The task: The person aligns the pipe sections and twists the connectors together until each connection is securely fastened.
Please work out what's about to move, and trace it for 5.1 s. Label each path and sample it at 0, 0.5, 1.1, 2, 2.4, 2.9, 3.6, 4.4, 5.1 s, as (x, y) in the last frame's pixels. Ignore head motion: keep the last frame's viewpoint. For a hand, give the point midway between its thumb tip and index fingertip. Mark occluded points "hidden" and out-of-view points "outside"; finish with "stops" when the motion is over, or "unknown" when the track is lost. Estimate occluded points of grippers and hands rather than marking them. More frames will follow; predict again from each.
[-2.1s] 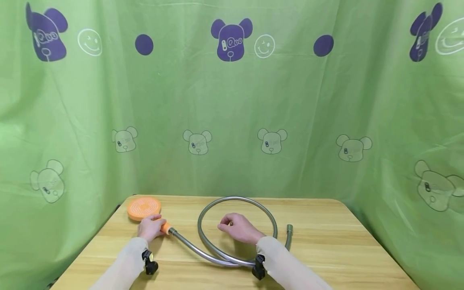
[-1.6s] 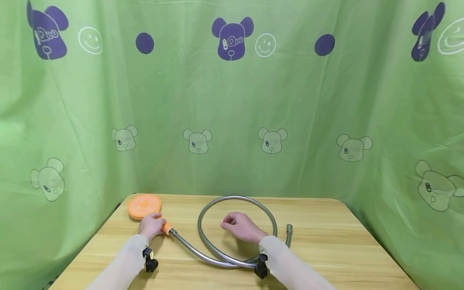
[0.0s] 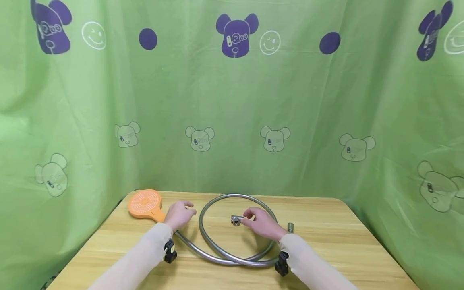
left hand: (206, 207) (215, 208) (220, 210) (223, 211) (223, 211) (227, 213) (234, 214) (246, 215) (248, 219)
right hand: (254, 217) (260, 217) (274, 219) (296, 224) (300, 226) (300, 234) stops

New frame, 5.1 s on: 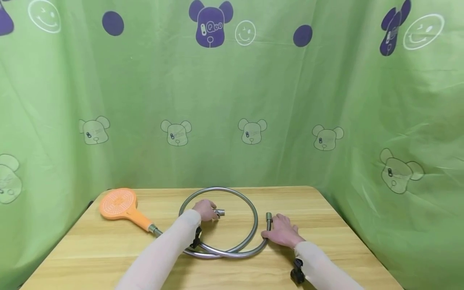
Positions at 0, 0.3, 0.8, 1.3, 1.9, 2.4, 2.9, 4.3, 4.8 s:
right hand: (278, 226) (278, 225) (278, 227) (277, 228) (274, 222) (272, 222) (270, 213) (255, 204) (246, 204)

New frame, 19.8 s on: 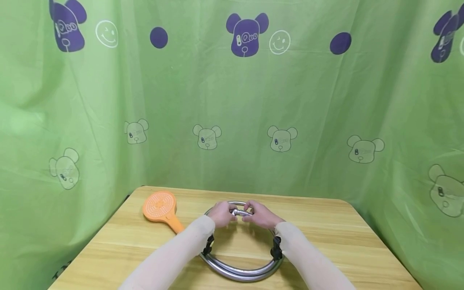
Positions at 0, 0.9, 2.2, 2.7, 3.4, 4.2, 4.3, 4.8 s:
small chrome valve connector: (235, 212) (235, 213) (235, 212) (235, 211) (236, 210) (241, 205) (242, 203) (253, 197)
left hand: (248, 217) (249, 217) (249, 217) (248, 215) (250, 211) (254, 202) stops
right hand: (254, 214) (254, 214) (253, 215) (254, 214) (254, 213) (261, 214) (263, 213) (272, 207)

